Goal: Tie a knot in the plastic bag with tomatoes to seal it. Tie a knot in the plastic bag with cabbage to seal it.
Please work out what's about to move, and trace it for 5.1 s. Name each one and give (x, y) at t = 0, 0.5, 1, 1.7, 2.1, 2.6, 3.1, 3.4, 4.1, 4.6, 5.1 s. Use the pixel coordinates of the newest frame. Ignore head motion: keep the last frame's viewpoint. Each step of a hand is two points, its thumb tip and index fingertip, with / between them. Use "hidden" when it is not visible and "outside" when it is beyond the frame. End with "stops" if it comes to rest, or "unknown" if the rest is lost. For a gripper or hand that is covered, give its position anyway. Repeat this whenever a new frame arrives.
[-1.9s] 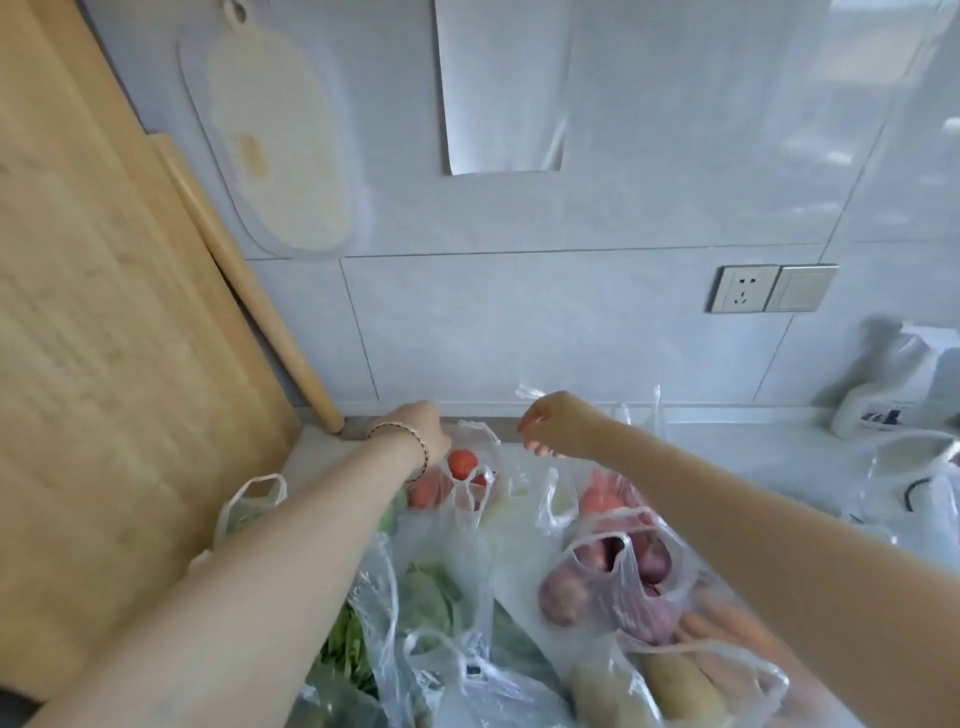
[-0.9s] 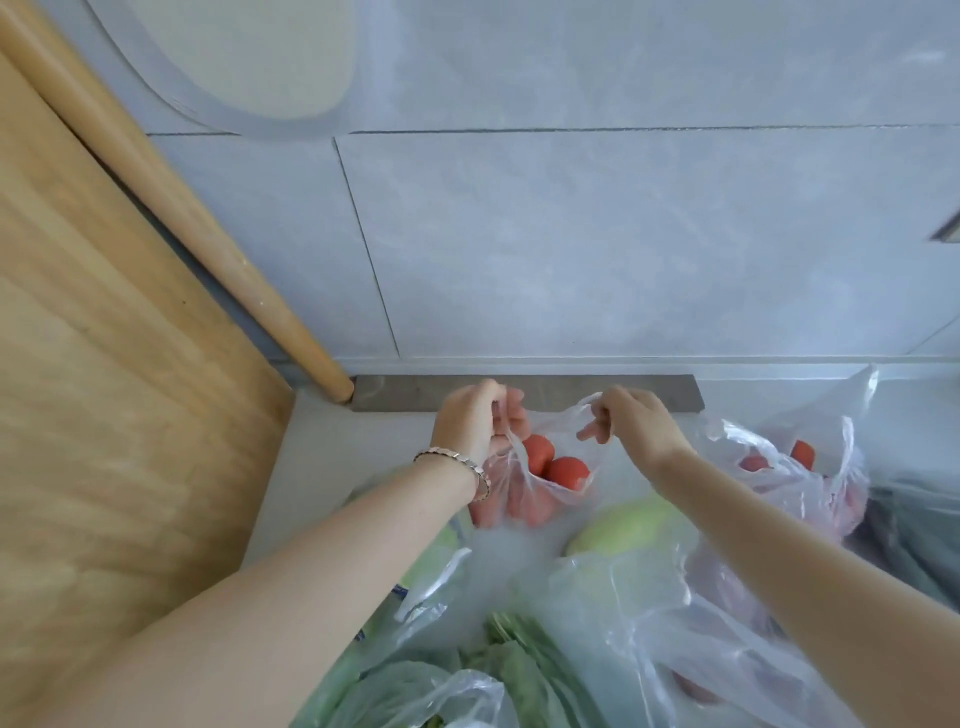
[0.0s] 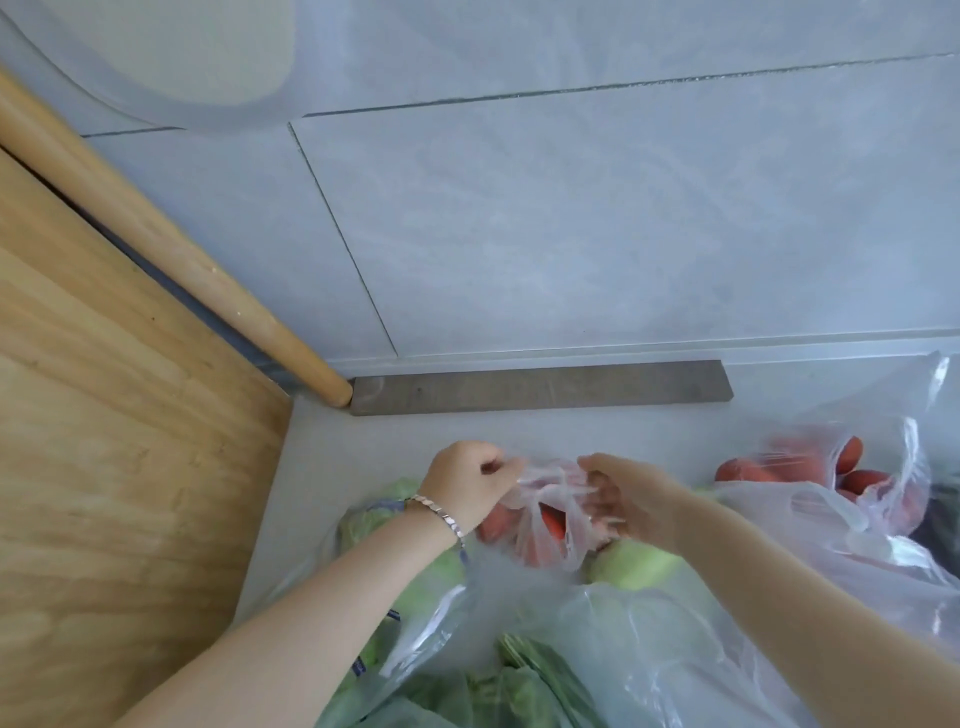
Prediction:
small plastic bag of tomatoes: (540, 521) (550, 517) (548, 509) (549, 506) (550, 527) (553, 528) (554, 508) (556, 500) (520, 556) stops
plastic bag of cabbages: (408, 582) (408, 582) (408, 582) (408, 582) (408, 582) (408, 582) (408, 582) (408, 582) (408, 582) (336, 646) (310, 686)
left hand: (521, 460)/(487, 486) (553, 481)/(517, 498) (530, 511)/(532, 457) (519, 485)/(502, 492) (529, 468)/(558, 450) (560, 490)/(566, 427) (548, 491)/(536, 499) (508, 523)/(496, 540) (363, 556)/(325, 539) outside/(239, 688) (108, 696)/(143, 714)
right hand: (578, 467)/(589, 483) (563, 454)/(602, 460) (570, 473)/(587, 480) (575, 475)/(603, 499) (567, 486)/(548, 472) (540, 501)/(528, 472) (580, 482)/(608, 477) (585, 447)/(602, 453) (461, 499)/(487, 509) (365, 727)/(409, 661) (481, 505)/(493, 519)

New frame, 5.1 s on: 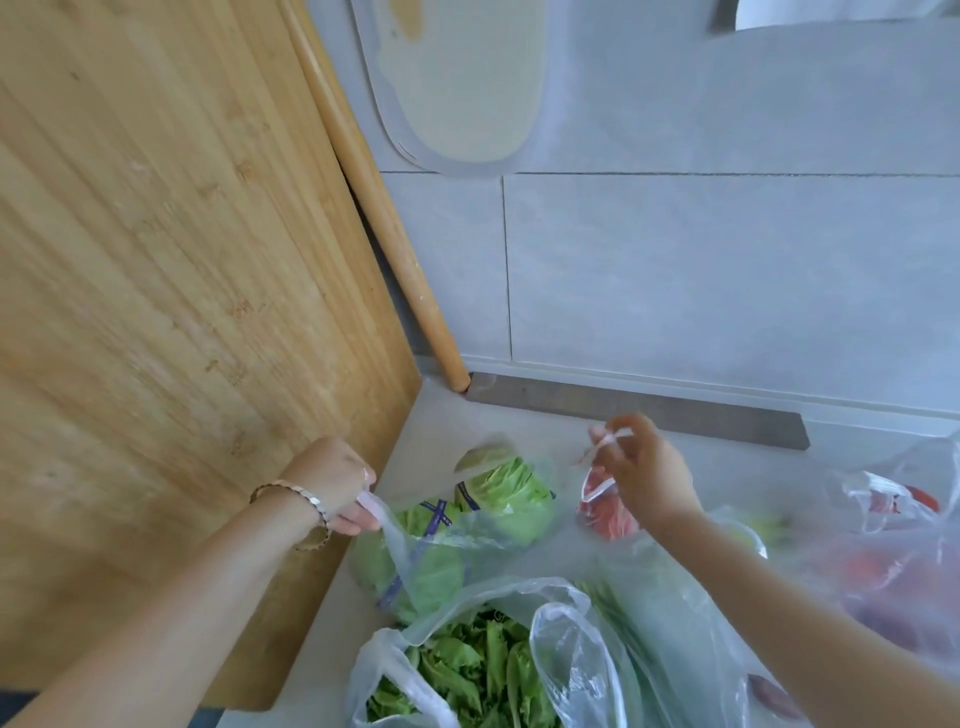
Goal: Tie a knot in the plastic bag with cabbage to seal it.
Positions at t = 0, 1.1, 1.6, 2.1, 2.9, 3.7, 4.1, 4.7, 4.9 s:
plastic bag of cabbages: (454, 528) (454, 530) (459, 523) (462, 513) (461, 509) (450, 499) (456, 504) stops
left hand: (353, 480)/(374, 492) (439, 507)/(452, 463) (458, 499)/(468, 443) (473, 486)/(461, 495) (436, 506)/(426, 527) (428, 491)/(422, 519) (407, 464)/(423, 448) (469, 503)/(477, 461) (451, 510)/(433, 520)
right hand: (595, 428)/(603, 439) (479, 505)/(463, 480) (445, 511)/(437, 490) (448, 497)/(493, 469) (466, 471)/(488, 475) (480, 441)/(494, 462) (484, 463)/(470, 468) (443, 508)/(440, 494) (487, 503)/(491, 509)

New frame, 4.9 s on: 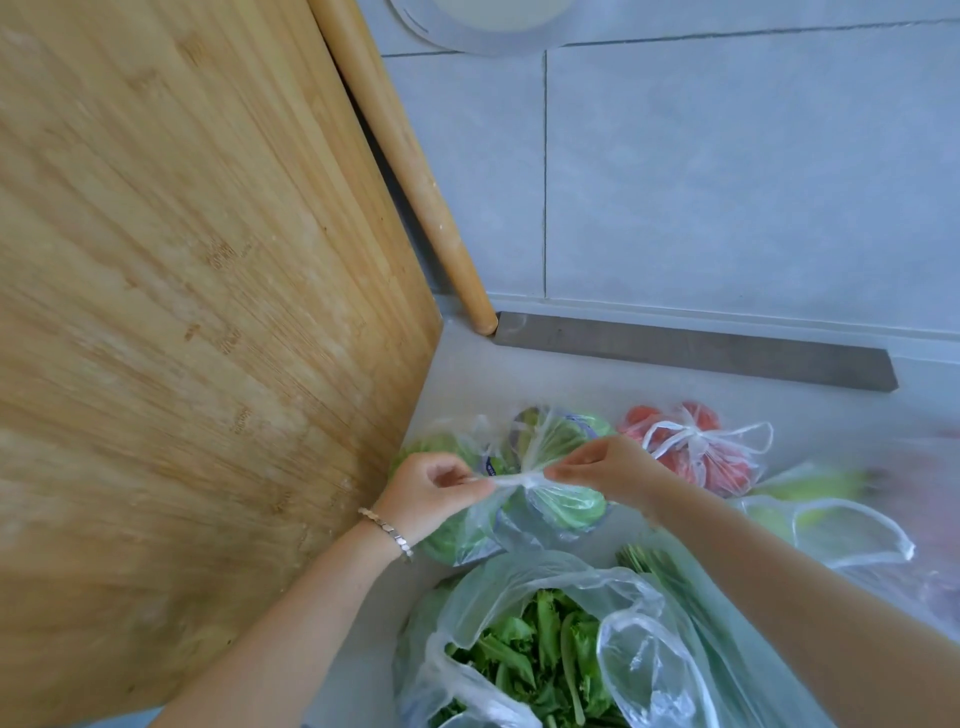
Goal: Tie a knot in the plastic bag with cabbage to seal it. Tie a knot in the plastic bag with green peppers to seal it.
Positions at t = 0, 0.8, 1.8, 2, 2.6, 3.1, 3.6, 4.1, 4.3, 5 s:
plastic bag of cabbages: (507, 485) (491, 467) (522, 495) stops
red-printed bag of green peppers and greens: (543, 648) (543, 648) (543, 648) (548, 678) (550, 634) (568, 674) (573, 682) (560, 669) (556, 673) (544, 646)
left hand: (497, 485)/(479, 501) (485, 503)/(485, 507) unknown
right hand: (537, 474)/(541, 479) (532, 400)/(530, 397) (604, 726)/(605, 570) (657, 614)/(623, 580) (725, 439)/(709, 442) (684, 591)/(745, 647) (635, 659)/(609, 627) (658, 582)/(692, 590) (666, 605)/(699, 619) (630, 568)/(645, 582)

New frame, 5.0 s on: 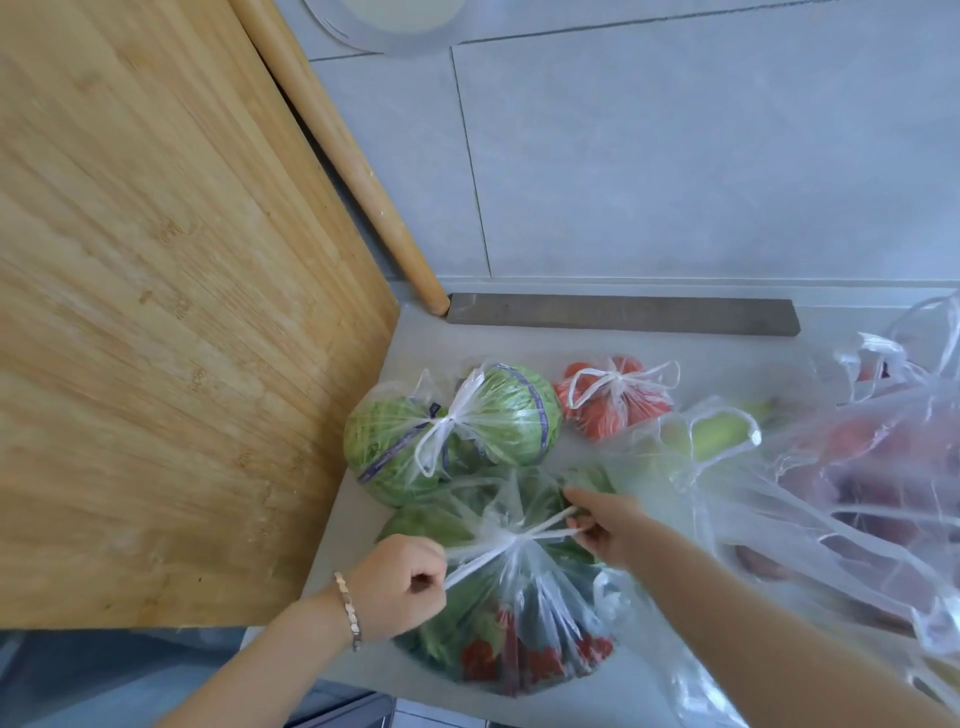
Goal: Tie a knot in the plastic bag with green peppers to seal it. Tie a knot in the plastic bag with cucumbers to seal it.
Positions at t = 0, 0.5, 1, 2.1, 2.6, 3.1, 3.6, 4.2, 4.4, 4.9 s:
red-printed bag of green peppers and greens: (499, 582) (502, 583) (500, 574) (510, 593) (509, 589) (511, 590) (460, 601) (514, 600) stops
plastic bag of cucumbers and green stalks: (667, 630) (667, 630) (667, 630) (667, 630) (667, 630) (667, 630) (667, 630) (764, 627) (776, 594) (731, 548)
left hand: (440, 586)/(423, 598) (494, 578)/(499, 505) (480, 448)/(472, 470) (497, 501)/(454, 549) (456, 587)/(409, 604) (505, 528)/(491, 529) (437, 541)/(440, 533) (797, 426)/(784, 455) (650, 378)/(675, 373) (528, 389)/(550, 351)
right hand: (560, 494)/(571, 502) (535, 582)/(550, 561) (569, 476)/(590, 489) (587, 505)/(608, 506) (559, 491)/(569, 494) (577, 479)/(571, 487) (657, 459)/(649, 456) (697, 552)/(707, 545) (739, 513)/(729, 516) (785, 499)/(724, 482)

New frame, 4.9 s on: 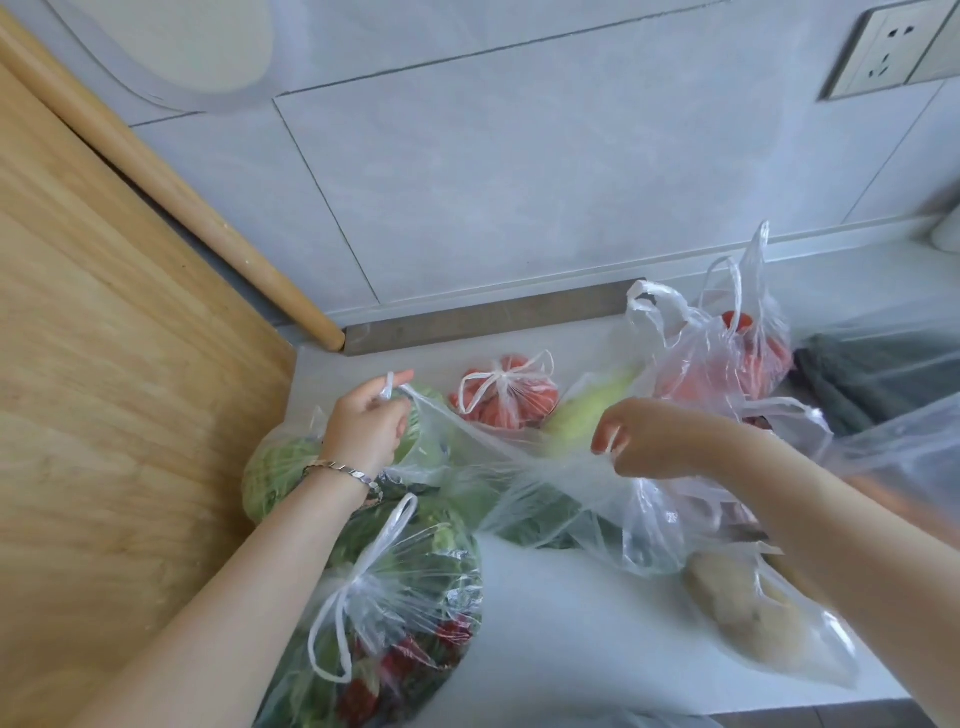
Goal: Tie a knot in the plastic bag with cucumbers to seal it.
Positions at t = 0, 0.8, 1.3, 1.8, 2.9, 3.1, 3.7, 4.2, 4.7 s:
plastic bag of cucumbers and green stalks: (547, 503) (536, 498) (547, 471) (534, 481) (558, 528) (557, 530) (557, 548) (560, 542) (548, 526)
left hand: (399, 404)/(413, 365) (401, 401)/(412, 366) (378, 394)/(372, 362) (417, 393)/(432, 357) (492, 479)/(462, 506) (471, 472)/(436, 496) (532, 503)/(546, 426) (519, 517)/(498, 530) (489, 493)/(462, 518)
right hand: (627, 451)/(584, 448) (637, 473)/(638, 477) (630, 404)/(635, 425) (590, 345)/(569, 382) (604, 457)/(631, 472) (595, 476)/(620, 475) (504, 495)/(489, 479) (553, 486)/(590, 517) (570, 447)/(590, 464)

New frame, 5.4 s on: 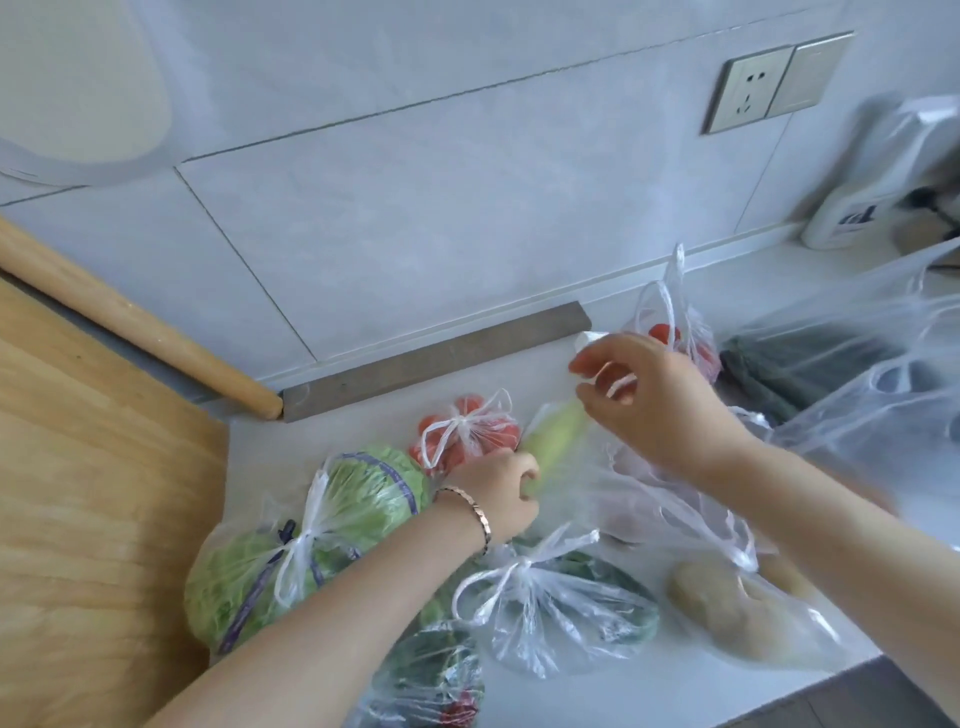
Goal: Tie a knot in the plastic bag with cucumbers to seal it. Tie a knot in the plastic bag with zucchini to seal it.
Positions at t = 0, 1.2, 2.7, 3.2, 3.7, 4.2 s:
plastic bag with pale green zucchini: (555, 444) (747, 413) (617, 383) (603, 365) (584, 424) (602, 383)
left hand: (528, 489)/(541, 467) (444, 343)/(460, 335) (520, 386)/(518, 388) (559, 394)/(538, 426) (558, 485)/(546, 438) (530, 414)/(521, 426)
right hand: (584, 381)/(568, 366) (658, 267)/(685, 272) (611, 364)/(611, 362) (591, 351)/(617, 338) (567, 473)/(548, 427) (573, 394)/(587, 400)

